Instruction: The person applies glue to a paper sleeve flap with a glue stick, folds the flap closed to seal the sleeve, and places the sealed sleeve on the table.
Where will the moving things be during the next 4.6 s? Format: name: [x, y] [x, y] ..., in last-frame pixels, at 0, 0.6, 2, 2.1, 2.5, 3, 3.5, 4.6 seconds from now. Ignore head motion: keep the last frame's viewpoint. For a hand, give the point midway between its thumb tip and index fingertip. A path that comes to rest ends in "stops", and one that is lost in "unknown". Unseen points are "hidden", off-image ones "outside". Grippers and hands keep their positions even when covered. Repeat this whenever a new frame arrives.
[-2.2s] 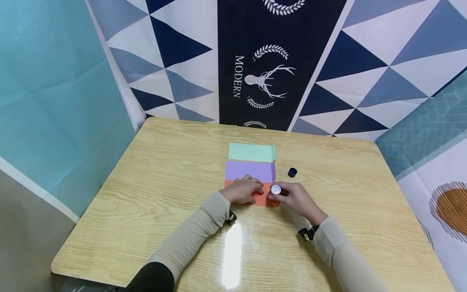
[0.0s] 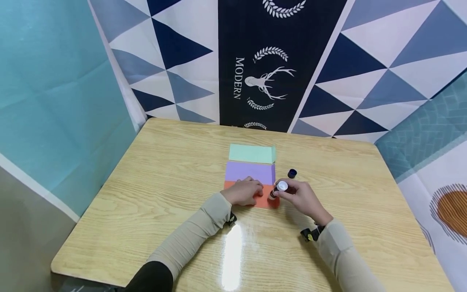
glue stick with white base: [279, 190] [285, 184] [295, 182] [295, 182] [294, 183] [294, 183] [294, 183] [297, 178]
left hand: [267, 199] [270, 196] [280, 194] [279, 194] [277, 193] [278, 195] [273, 200] [275, 197]
right hand: [283, 189] [289, 184] [299, 181] [299, 181] [297, 182] [298, 182] [298, 181] [301, 178]

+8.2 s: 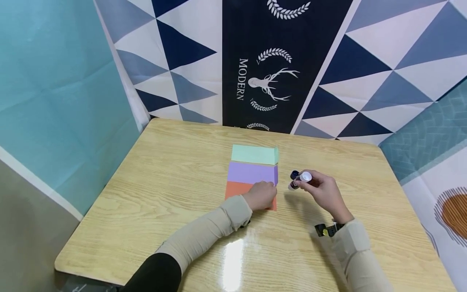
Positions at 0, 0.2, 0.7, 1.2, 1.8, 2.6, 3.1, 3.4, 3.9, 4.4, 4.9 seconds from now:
left hand: [277, 202] [277, 202] [277, 199] [280, 205] [278, 200] [277, 203] [272, 201] [277, 201] [270, 179] stops

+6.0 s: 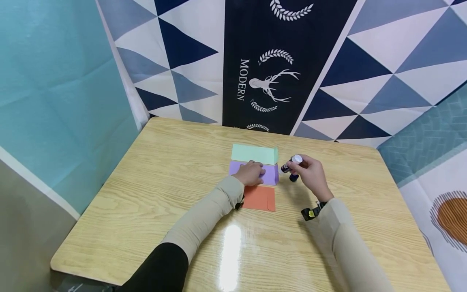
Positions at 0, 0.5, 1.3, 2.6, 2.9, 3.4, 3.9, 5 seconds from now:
glue stick with white base: [292, 163] [279, 160] [275, 161] [283, 165] [277, 162] [275, 173] [281, 167] [277, 178]
right hand: [296, 161] [284, 158] [279, 160] [286, 165] [282, 162] [279, 173] [284, 167] [281, 179]

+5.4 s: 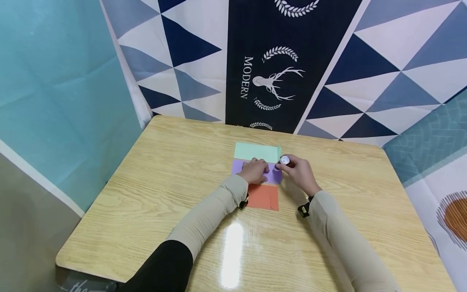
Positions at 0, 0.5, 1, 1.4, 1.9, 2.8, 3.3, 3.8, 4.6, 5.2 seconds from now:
glue stick with white base: [282, 162] [277, 165] [281, 178] [291, 175] [297, 173] [300, 173] stops
left hand: [276, 175] [276, 176] [276, 176] [277, 175] [279, 176] [282, 169] [284, 172] [286, 174] [285, 177] [284, 177]
right hand: [285, 163] [283, 165] [285, 180] [295, 176] [301, 172] [305, 172] stops

